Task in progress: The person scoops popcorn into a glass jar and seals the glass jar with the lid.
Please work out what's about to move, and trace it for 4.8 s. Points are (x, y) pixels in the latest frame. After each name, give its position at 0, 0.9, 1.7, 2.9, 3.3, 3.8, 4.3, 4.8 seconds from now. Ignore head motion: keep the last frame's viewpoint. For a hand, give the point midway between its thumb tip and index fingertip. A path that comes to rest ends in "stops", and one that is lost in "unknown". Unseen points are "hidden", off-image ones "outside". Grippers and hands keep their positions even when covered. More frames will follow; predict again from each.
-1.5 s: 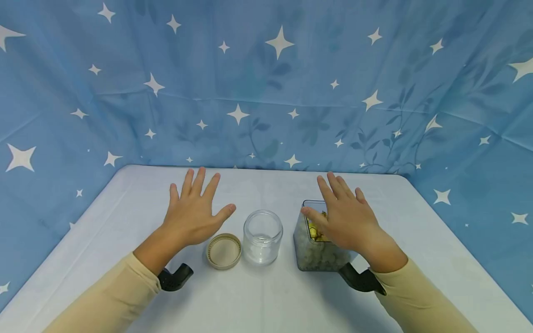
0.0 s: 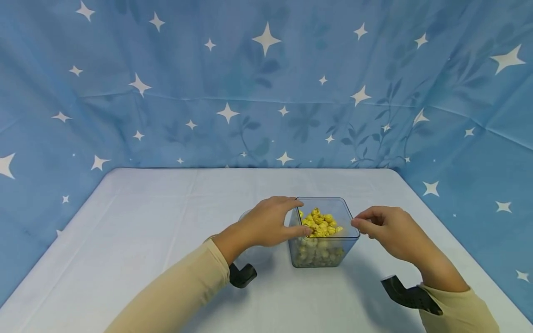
translucent plastic scoop: (338, 230) (334, 226) (334, 221) (345, 207) (339, 203) (316, 200) (298, 206) (289, 210)
right hand: (357, 224) (362, 213) (365, 210) (382, 201) (377, 197) (355, 192) (334, 195) (321, 196)

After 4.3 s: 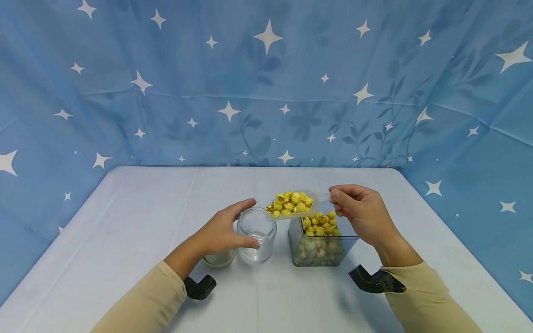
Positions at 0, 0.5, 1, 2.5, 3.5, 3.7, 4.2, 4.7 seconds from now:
translucent plastic scoop: (299, 204) (290, 209) (288, 210) (298, 208) (351, 203) (350, 204) (347, 206) (344, 209)
left hand: (262, 222) (264, 222) (264, 221) (264, 222) (303, 205) (312, 208) (312, 212) (312, 212)
right hand: (335, 193) (322, 194) (318, 194) (334, 195) (390, 196) (392, 196) (376, 191) (365, 194)

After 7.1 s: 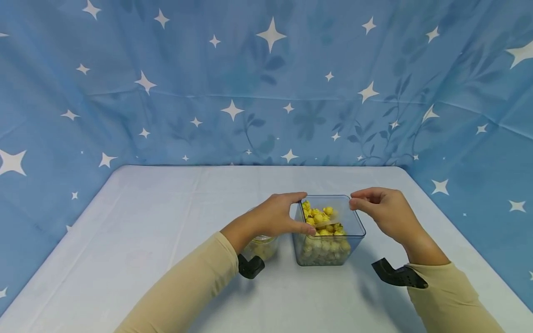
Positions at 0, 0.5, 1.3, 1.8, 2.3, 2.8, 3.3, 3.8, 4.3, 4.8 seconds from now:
translucent plastic scoop: (335, 212) (332, 216) (333, 216) (334, 215) (332, 210) (334, 205) (341, 202) (345, 200) (340, 200) (324, 200)
right hand: (353, 200) (347, 204) (349, 203) (358, 200) (363, 198) (370, 196) (376, 195) (382, 194) (380, 192) (361, 190)

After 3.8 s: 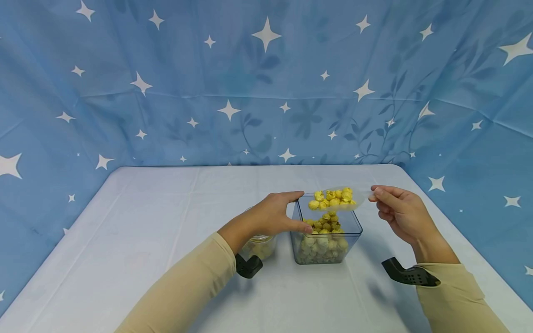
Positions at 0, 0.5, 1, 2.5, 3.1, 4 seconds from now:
translucent plastic scoop: (341, 198) (337, 198) (321, 199) (292, 204) (291, 203) (311, 199)
right hand: (378, 191) (376, 190) (357, 188) (324, 186) (324, 185) (349, 182)

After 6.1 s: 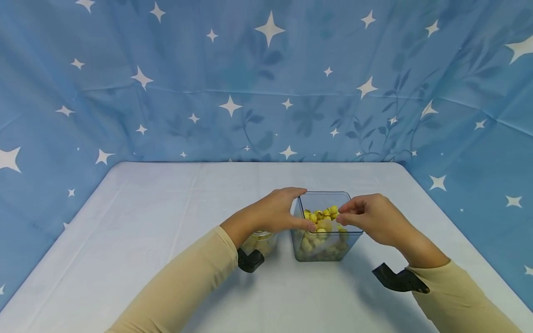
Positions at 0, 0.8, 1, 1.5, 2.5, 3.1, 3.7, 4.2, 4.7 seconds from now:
translucent plastic scoop: (331, 227) (333, 215) (333, 215) (330, 212) (331, 207) (328, 206) (336, 202) (340, 199) (332, 197)
right hand: (342, 218) (354, 204) (354, 204) (359, 197) (366, 195) (363, 194) (370, 190) (374, 188) (369, 186)

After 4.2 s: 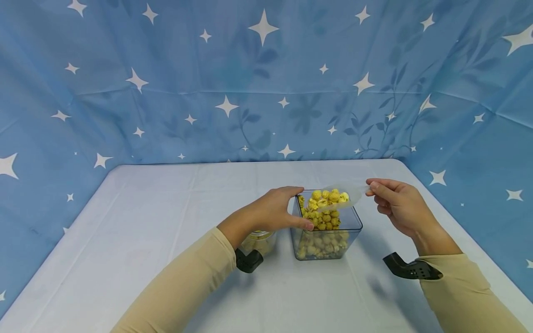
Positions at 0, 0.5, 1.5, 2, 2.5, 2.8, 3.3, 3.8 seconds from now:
translucent plastic scoop: (338, 197) (330, 195) (293, 200) (291, 202) (289, 201) (288, 201) (290, 201) (302, 198)
left hand: (314, 206) (297, 201) (258, 214) (262, 217) (261, 218) (261, 218) (261, 218) (264, 215)
right hand: (372, 185) (366, 183) (327, 180) (321, 180) (320, 179) (321, 179) (322, 179) (338, 180)

